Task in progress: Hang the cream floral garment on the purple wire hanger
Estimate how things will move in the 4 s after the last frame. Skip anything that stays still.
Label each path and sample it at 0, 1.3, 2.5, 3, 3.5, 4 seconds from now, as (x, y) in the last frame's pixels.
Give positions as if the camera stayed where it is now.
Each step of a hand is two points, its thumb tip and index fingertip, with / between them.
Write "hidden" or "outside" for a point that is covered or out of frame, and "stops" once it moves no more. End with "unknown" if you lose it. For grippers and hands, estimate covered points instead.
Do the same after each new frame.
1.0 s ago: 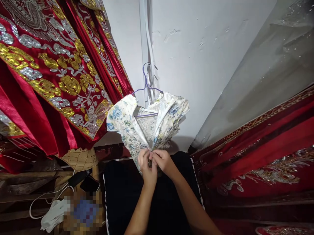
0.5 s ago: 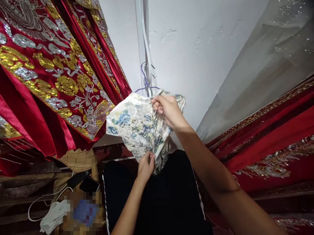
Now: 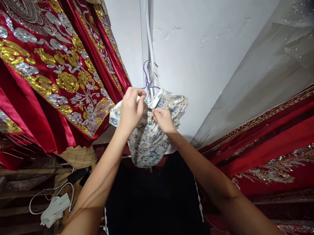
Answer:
cream floral garment: (150, 133) (160, 157) (152, 137) (158, 129) (161, 131) (157, 130)
purple wire hanger: (148, 91) (148, 91) (154, 98) (155, 94) (150, 94) (149, 93)
left hand: (145, 97)/(147, 97) (157, 135)/(160, 137) (121, 123)/(124, 125) (124, 107)/(128, 105) (128, 95)/(131, 95) (127, 97)/(127, 98)
right hand: (154, 110)/(153, 115) (158, 146)/(153, 146) (170, 112)/(169, 115) (186, 102)/(192, 92) unknown

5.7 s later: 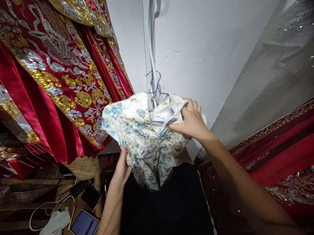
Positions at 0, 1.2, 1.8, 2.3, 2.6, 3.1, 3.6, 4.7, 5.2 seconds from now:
cream floral garment: (151, 138) (159, 136) (165, 140) (156, 138) (160, 149) (158, 169) (155, 158) (163, 150) (170, 143)
purple wire hanger: (158, 102) (157, 110) (157, 110) (157, 110) (157, 110) (157, 110) (157, 110) (164, 112) (163, 106)
right hand: (169, 125)/(173, 106) (164, 145)/(163, 151) (168, 117)/(166, 123) (167, 150)/(166, 159) (177, 149)/(176, 158) (157, 156)/(157, 155) (164, 122)/(161, 122) (192, 136)/(198, 112) (202, 111)/(199, 114)

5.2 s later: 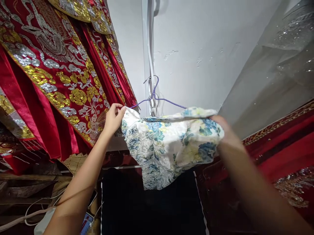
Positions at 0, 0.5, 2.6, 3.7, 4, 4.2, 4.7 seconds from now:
cream floral garment: (164, 144) (160, 144) (144, 143) (141, 139) (142, 139) (143, 140) (149, 141)
purple wire hanger: (156, 106) (154, 107) (142, 103) (146, 109) stops
right hand: (197, 113)/(194, 116) (208, 116)/(197, 118) (157, 115)/(163, 94) (156, 153)/(156, 160) (151, 161)/(153, 171) (153, 161)/(154, 170) (153, 159)/(154, 165)

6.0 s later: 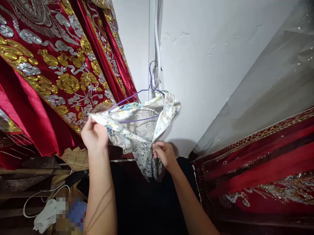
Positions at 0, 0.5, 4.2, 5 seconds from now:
cream floral garment: (145, 134) (158, 146) (153, 135) (148, 135)
purple wire hanger: (146, 103) (146, 103) (176, 92) (163, 92)
left hand: (93, 114)/(102, 119) (136, 144)/(138, 148) unknown
right hand: (153, 145)/(154, 155) (162, 147)/(160, 155) (179, 115)/(192, 89) (161, 149)/(160, 159)

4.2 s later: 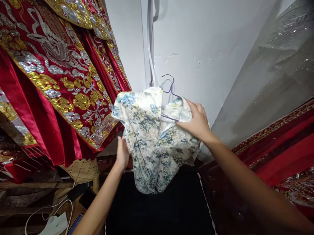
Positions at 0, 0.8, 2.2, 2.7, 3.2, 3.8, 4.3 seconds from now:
cream floral garment: (153, 142) (148, 142) (152, 137) (157, 144) (155, 140) (165, 155) (158, 154)
purple wire hanger: (170, 102) (157, 105) stops
right hand: (176, 122)/(185, 99) (161, 156)/(161, 165) (164, 116)/(162, 120) (158, 122)/(159, 128) (163, 154)/(164, 163) (171, 154)/(156, 156) (161, 122)/(161, 119)

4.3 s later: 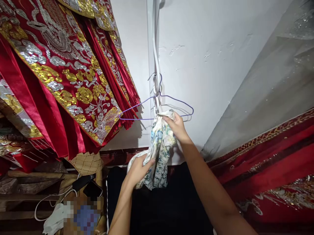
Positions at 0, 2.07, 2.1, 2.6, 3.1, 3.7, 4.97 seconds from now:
cream floral garment: (159, 150) (185, 168) (180, 171) (138, 175) (151, 136) (151, 139) (158, 133)
purple wire hanger: (158, 107) (157, 122) (158, 128) (143, 134) (160, 91) (156, 104) (156, 104)
left hand: (154, 159)/(154, 161) (149, 113)/(151, 110) (153, 117)/(154, 117) (136, 112)/(140, 131) (111, 127)/(125, 122) (148, 156)/(143, 149) unknown
right hand: (164, 118)/(163, 116) (180, 144)/(172, 144) (177, 150)/(171, 152) (163, 141)/(160, 119) (177, 99)/(177, 85) (168, 143)/(165, 133) (157, 147)/(156, 156)

